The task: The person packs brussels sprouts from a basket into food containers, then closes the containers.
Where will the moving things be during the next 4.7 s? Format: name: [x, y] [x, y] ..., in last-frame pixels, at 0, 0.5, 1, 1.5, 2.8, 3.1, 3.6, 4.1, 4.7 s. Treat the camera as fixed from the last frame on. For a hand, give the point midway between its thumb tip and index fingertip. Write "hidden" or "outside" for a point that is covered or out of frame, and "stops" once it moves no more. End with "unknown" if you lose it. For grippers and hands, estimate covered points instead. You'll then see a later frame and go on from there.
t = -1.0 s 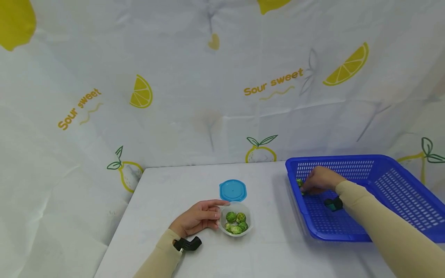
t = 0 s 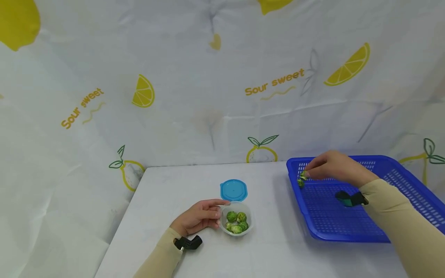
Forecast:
small brussels sprout: [303, 176] [267, 179] [238, 199] [227, 214] [224, 220] stops
right hand: [310, 174] [272, 178] [242, 198] [231, 213] [228, 221] [228, 218] [246, 207] [293, 183] [309, 179]

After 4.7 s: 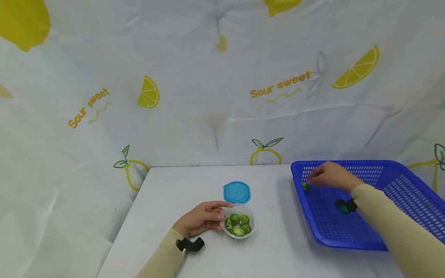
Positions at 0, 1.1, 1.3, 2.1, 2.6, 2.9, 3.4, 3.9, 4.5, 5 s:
small brussels sprout: [305, 187] [307, 188] [307, 188] [308, 185] [309, 179] [283, 183] [246, 203] [238, 214] stops
right hand: [314, 183] [312, 189] [312, 188] [316, 186] [315, 179] [289, 184] [251, 204] [243, 216] stops

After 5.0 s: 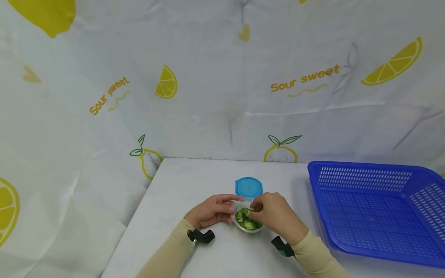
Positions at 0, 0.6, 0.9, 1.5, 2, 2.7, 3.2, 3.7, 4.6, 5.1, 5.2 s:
blue plastic lid: [249, 188] [249, 188] [249, 188] [249, 188] [249, 188] [248, 185] [250, 178] [246, 192] [248, 206] [250, 210] [250, 211]
left hand: [244, 206] [244, 205] [244, 206] [235, 190] [241, 186] [240, 183] [240, 177] [235, 189] [239, 201] [241, 207] [242, 208]
right hand: [256, 215] [267, 189] [271, 188] [270, 188] [269, 189] [269, 184] [273, 178] [269, 194] [270, 200] [269, 204] [269, 204]

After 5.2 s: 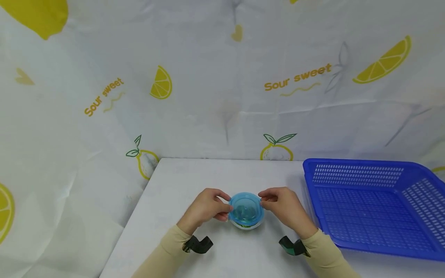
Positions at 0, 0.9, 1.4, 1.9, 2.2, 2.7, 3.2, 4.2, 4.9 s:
blue plastic lid: [245, 209] [246, 210] [247, 209] [244, 200] stops
clear plastic food container: [246, 216] [246, 216] [247, 214] [244, 205] stops
left hand: [238, 206] [235, 206] [238, 206] [236, 196] stops

